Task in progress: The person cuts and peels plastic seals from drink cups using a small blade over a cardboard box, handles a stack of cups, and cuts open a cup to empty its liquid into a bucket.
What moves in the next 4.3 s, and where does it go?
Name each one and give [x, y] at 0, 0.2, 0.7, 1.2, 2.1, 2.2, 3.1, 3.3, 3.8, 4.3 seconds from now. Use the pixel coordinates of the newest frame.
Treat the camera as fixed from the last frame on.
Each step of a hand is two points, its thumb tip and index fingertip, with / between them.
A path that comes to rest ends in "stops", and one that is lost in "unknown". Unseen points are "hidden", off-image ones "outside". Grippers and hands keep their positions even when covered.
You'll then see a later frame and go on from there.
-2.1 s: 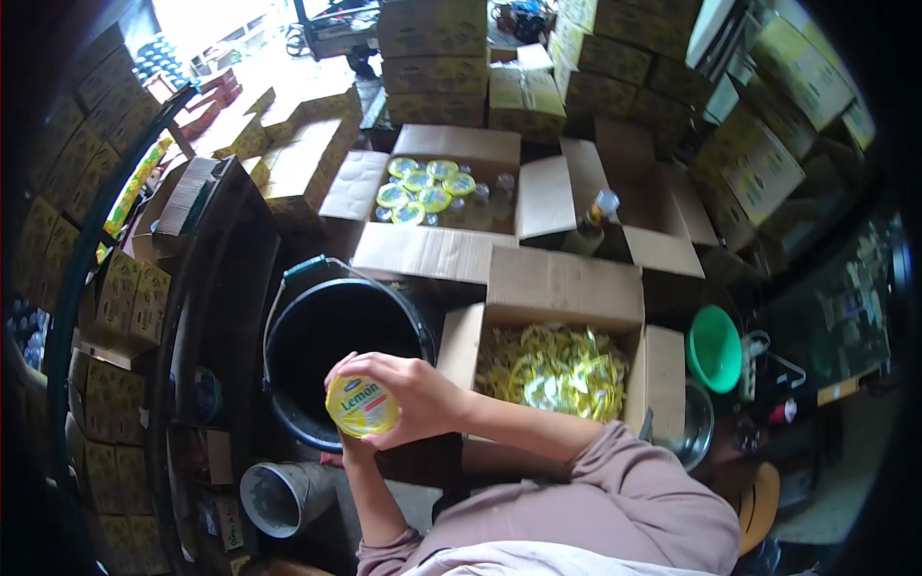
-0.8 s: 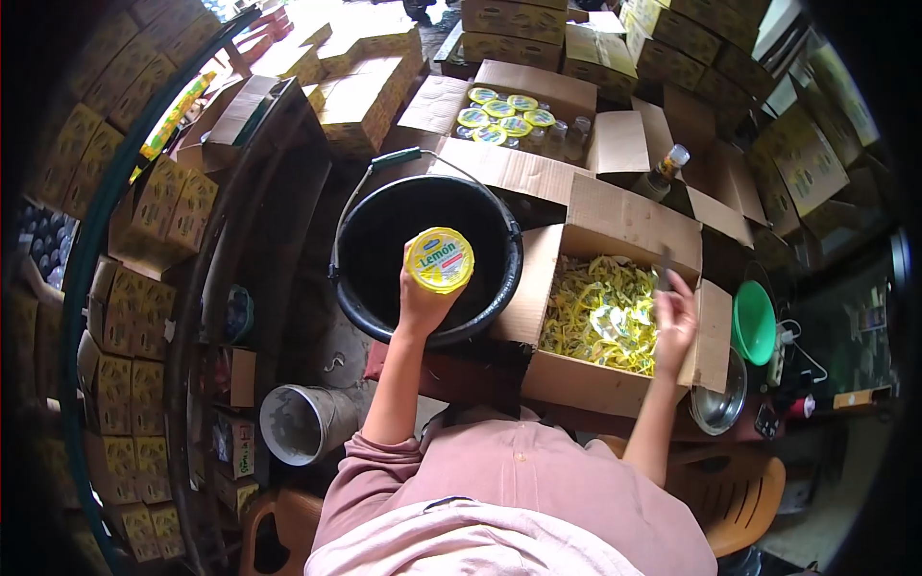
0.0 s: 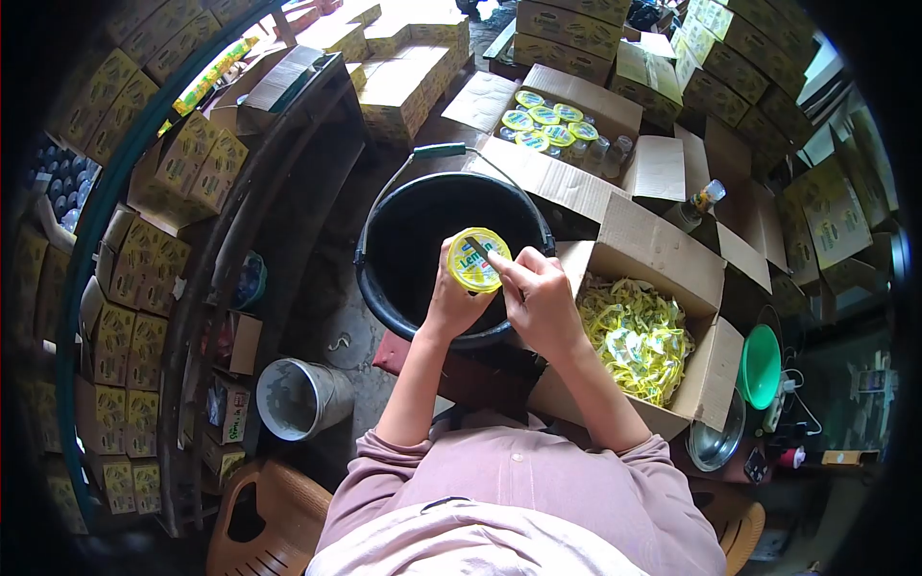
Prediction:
clear plastic drink cup with yellow rim: [477, 262] [482, 264] [475, 259] [468, 271] [463, 275] [462, 275] [465, 268] [445, 270] [428, 253] [430, 273]
small metal blade: [480, 251] [484, 256] [487, 279] [502, 271] [456, 266] [458, 268] [601, 311] [637, 355] [688, 381] [689, 389]
yellow lemon-print plastic seal: [478, 259] [482, 263] [475, 258] [468, 270] [465, 273] [463, 273] [478, 266] [480, 269] [466, 267] [460, 277]
left hand: [496, 282]/[471, 236] [498, 283]/[477, 239] [494, 274]/[471, 238] [482, 303]/[481, 251] [473, 307]/[478, 255] [475, 306]/[477, 256] [477, 284]/[468, 249] [465, 289]/[465, 254] [440, 286]/[443, 259] [448, 292]/[439, 252]
right hand: [507, 283]/[493, 257] [514, 291]/[496, 261] [529, 310]/[509, 286] [555, 290]/[530, 275] [507, 281]/[478, 278] [516, 280]/[486, 276] [616, 332]/[613, 313] [643, 371]/[644, 355] [681, 391]/[688, 374] [682, 392]/[686, 377]

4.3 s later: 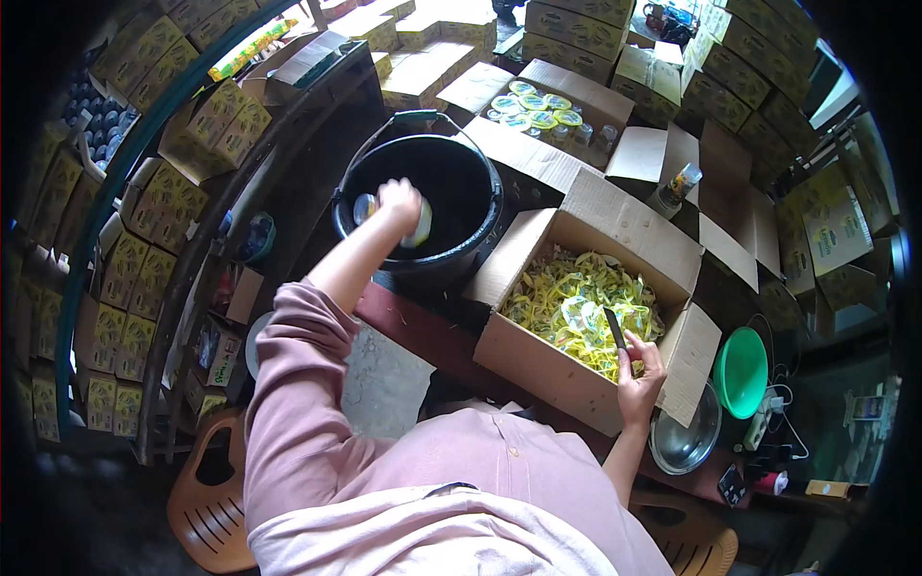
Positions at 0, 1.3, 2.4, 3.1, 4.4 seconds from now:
clear plastic drink cup with yellow rim: [393, 216] [408, 244] [412, 243] [514, 203] [618, 290]
small metal blade: [615, 330] [701, 345] [699, 348] [674, 338] [641, 299]
yellow lemon-print plastic seal: [419, 223] [420, 243] [425, 240] [530, 175] [629, 284]
left hand: [406, 234]/[404, 200] [419, 258]/[392, 238] [428, 256]/[398, 241] [523, 190]/[517, 172] [624, 318]/[624, 261]
right hand: [624, 352]/[628, 334] [690, 367]/[704, 357] [691, 369]/[704, 357] [663, 361]/[680, 346] [661, 323]/[664, 306]

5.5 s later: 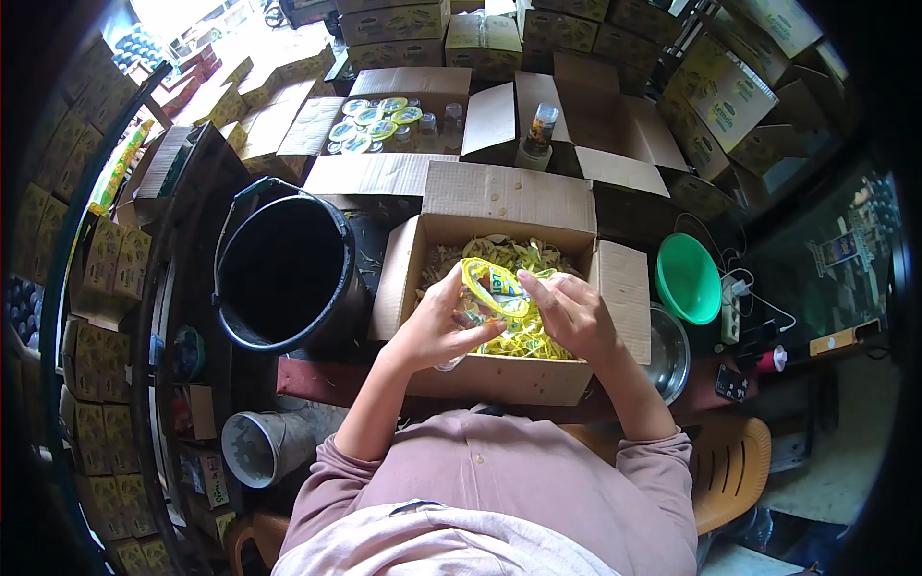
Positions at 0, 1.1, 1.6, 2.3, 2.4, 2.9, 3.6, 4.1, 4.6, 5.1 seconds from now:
clear plastic drink cup with yellow rim: [478, 304] [476, 324] [477, 324] [487, 289] [487, 288] [489, 300] [488, 315] [480, 330] [499, 290] [489, 316]
left hand: [506, 327]/[492, 275] [497, 338]/[499, 288] [487, 330]/[503, 298] [503, 313]/[490, 266] [503, 313]/[492, 265] [509, 324]/[504, 279] [511, 341]/[513, 304] [489, 347]/[521, 326] [521, 317]/[504, 271] [510, 341]/[517, 308]
right hand: [536, 297]/[522, 268] [539, 302]/[526, 276] [528, 295]/[514, 265] [545, 280]/[528, 248] [543, 280]/[527, 249] [535, 289]/[519, 255] [540, 293]/[519, 264] [525, 301]/[514, 263] [545, 281]/[530, 247] [534, 293]/[521, 258]

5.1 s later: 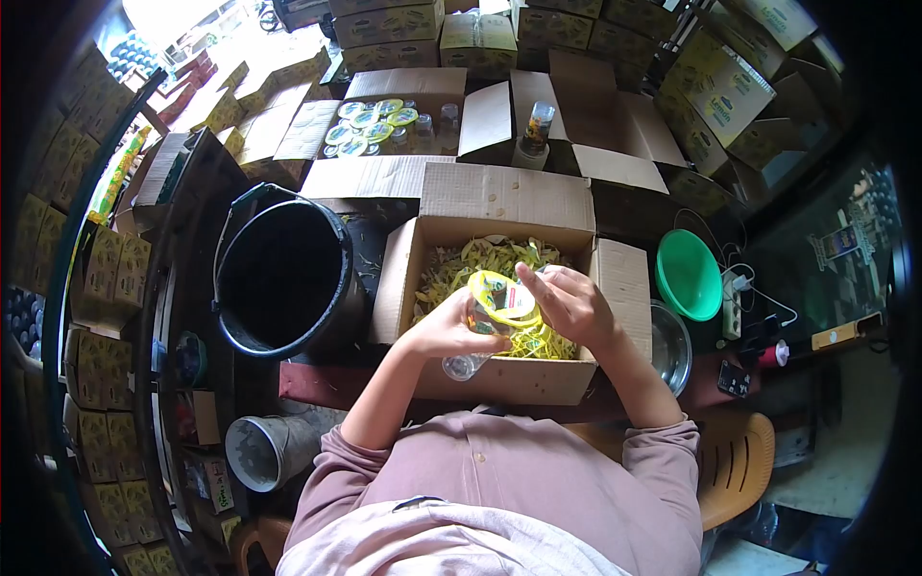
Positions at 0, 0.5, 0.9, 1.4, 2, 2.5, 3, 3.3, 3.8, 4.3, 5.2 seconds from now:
clear plastic drink cup with yellow rim: [487, 318] [485, 340] [493, 314] [454, 337] [415, 346] [429, 332] [467, 322] [486, 322] [483, 329] [441, 301] [483, 294]
small metal blade: [516, 295] hidden hidden hidden hidden [449, 325] [494, 310] [518, 313] [509, 309] [524, 305] [547, 297]
yellow lemon-print plastic seal: [509, 298] [504, 307] [489, 291] [476, 307] [454, 306] [460, 313] [486, 299] [503, 302] [503, 301] [549, 267] [553, 286]
left hand: [508, 344]/[516, 310] [479, 336]/[522, 332] [509, 344]/[508, 285] [469, 368]/[486, 323] [415, 371]/[441, 353] [431, 357]/[453, 305] [488, 344]/[487, 309] [507, 344]/[509, 303] [502, 350]/[508, 306] [460, 320]/[460, 292] [498, 323]/[476, 268]
right hand: [532, 295]/[518, 260] [530, 304]/[516, 274] [529, 302]/[518, 265] [501, 329]/[487, 293] [464, 344]/[454, 320] [466, 337]/[456, 317] [513, 328]/[507, 306] [534, 321]/[522, 301] [527, 317]/[514, 299] [571, 330]/[567, 266] [539, 313]/[546, 308]

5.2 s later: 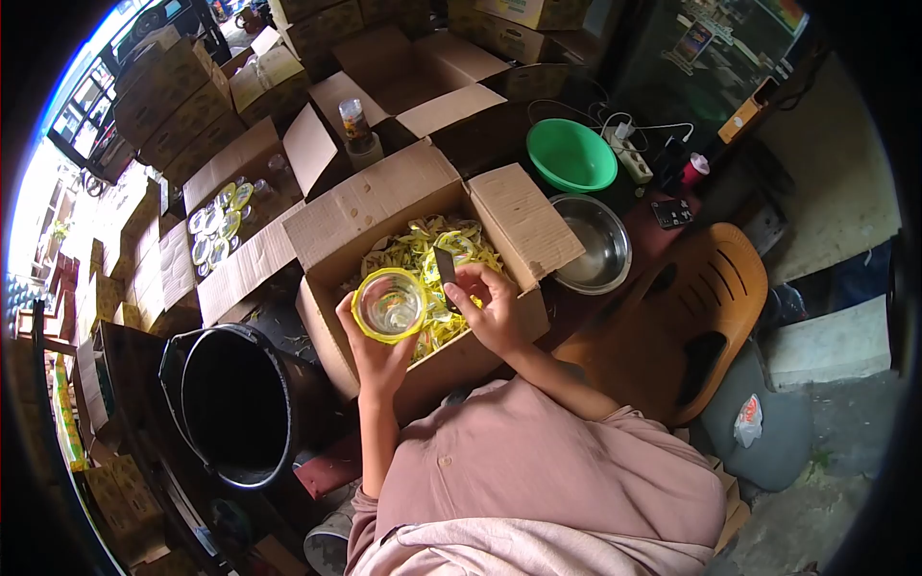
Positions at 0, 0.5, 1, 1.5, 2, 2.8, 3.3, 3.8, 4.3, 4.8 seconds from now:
clear plastic drink cup with yellow rim: [389, 307] [387, 318] [359, 365] [353, 373] [349, 365] [350, 351] [355, 355] [334, 359] [361, 342] [389, 323]
small metal blade: [445, 269] [441, 292] [400, 357] [381, 358] [376, 351] [375, 344] [377, 330] [374, 354] [398, 326] [430, 302]
left hand: [420, 321]/[368, 290] [427, 343]/[372, 295] [392, 387]/[341, 342] [387, 394]/[333, 351] [375, 383]/[345, 346] [370, 369]/[338, 330] [375, 372]/[349, 331] [359, 385]/[323, 330] [391, 364]/[344, 312] [414, 341]/[366, 293]
right hand: [448, 288]/[451, 278] [440, 307]/[446, 296] [402, 377]/[407, 372] [394, 381]/[394, 376] [392, 376]/[391, 367] [381, 368]/[385, 362] [383, 353]/[388, 347] [375, 376]/[383, 371] [404, 346]/[410, 341] [438, 324]/[446, 318]

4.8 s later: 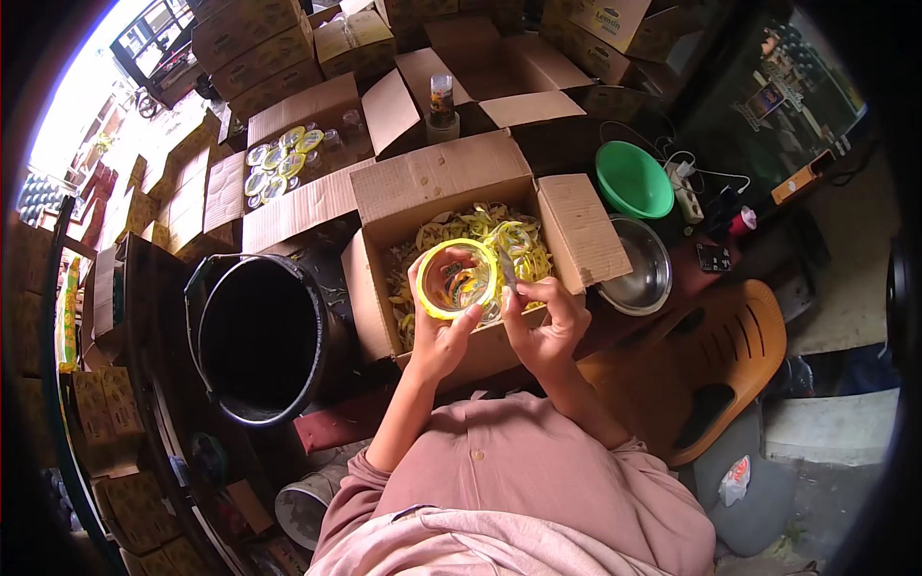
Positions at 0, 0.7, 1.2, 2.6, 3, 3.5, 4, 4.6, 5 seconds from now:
clear plastic drink cup with yellow rim: [461, 282] [453, 277] [450, 280] [444, 282] [451, 285] [454, 284] [447, 283] stops
small metal blade: [507, 271] [501, 243] [487, 251] [481, 259] [480, 255] [484, 248] [486, 246] [476, 265] [479, 264]
right hand: [508, 294]/[518, 289] [503, 266]/[510, 260] [492, 274]/[496, 264] [490, 281]/[493, 271] [489, 269]/[487, 260] [493, 271]/[498, 263] [491, 267]/[494, 256] [482, 281]/[487, 277] [483, 280]/[482, 269]

